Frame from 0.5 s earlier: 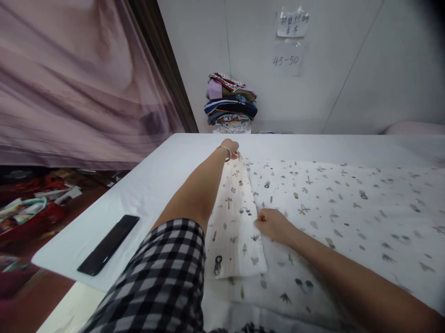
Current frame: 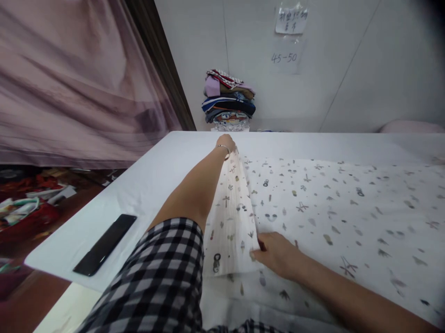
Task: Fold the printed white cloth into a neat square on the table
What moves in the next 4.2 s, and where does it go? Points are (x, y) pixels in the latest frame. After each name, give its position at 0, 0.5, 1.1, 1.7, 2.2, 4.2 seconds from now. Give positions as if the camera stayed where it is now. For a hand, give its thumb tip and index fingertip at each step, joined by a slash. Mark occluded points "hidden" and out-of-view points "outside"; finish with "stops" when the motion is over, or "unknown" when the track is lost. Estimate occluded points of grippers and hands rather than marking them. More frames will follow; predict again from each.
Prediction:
printed white cloth: (320, 227) (323, 230) (346, 242) (292, 227) (291, 231) (362, 225)
right hand: (255, 253)/(261, 256) (251, 264)/(261, 258) (282, 288)/(281, 243) (281, 178)/(291, 168) (284, 179)/(282, 172) outside

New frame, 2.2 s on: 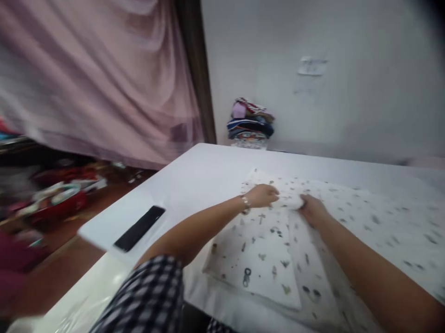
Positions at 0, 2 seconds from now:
printed white cloth: (306, 245) (381, 249)
right hand: (301, 195)/(299, 189) outside

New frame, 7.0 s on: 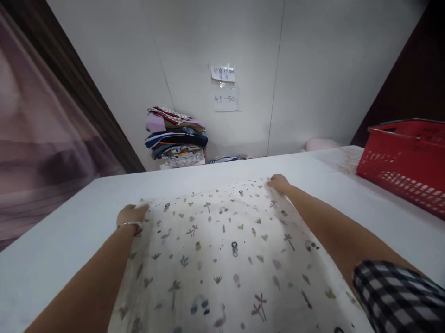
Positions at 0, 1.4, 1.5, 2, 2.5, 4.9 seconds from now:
printed white cloth: (226, 254) (217, 285) (218, 279) (221, 280) (217, 273) (218, 149)
right hand: (269, 182)/(271, 179) (376, 273)/(358, 265) (381, 270)/(359, 266) (378, 277)/(359, 260) (383, 280)/(362, 262) (367, 72)/(358, 90)

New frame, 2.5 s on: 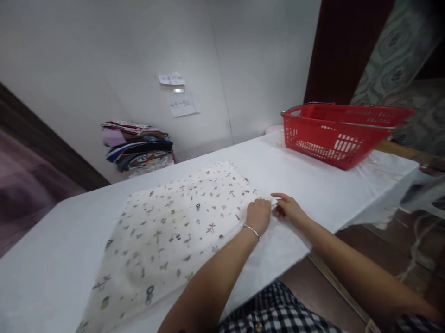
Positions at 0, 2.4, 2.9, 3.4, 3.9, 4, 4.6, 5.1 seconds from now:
printed white cloth: (181, 227) (168, 148) (172, 163) (176, 178) (190, 233) (190, 235) (204, 230) (203, 224)
right hand: (275, 200)/(271, 196) (234, 89)/(238, 97) unknown

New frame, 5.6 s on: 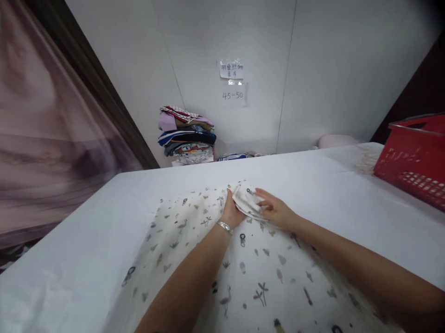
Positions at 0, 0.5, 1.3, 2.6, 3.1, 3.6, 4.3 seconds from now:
left hand: (230, 188)/(247, 188) (232, 184)/(248, 185) (234, 188)/(251, 188) (253, 187)/(249, 184) (256, 185)/(252, 180) (255, 187)/(250, 177) (262, 186)/(254, 175)
right hand: (262, 210)/(254, 194) (251, 196)/(247, 197) (253, 199)/(248, 200) (264, 184)/(267, 187) (262, 187)/(264, 190) (262, 191)/(264, 193) (264, 192)/(266, 192)

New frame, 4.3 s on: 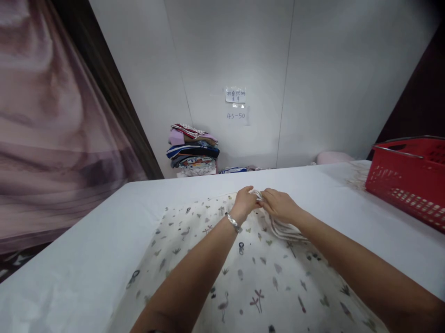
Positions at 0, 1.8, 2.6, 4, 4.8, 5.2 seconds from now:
printed white cloth: (239, 269) (237, 254) stops
left hand: (260, 197)/(253, 187) (171, 204)/(167, 205) (211, 203)/(213, 204) (214, 206)/(219, 204) (218, 202)/(219, 200) (218, 202)/(220, 201)
right hand: (261, 202)/(264, 203) (272, 186)/(275, 188) stops

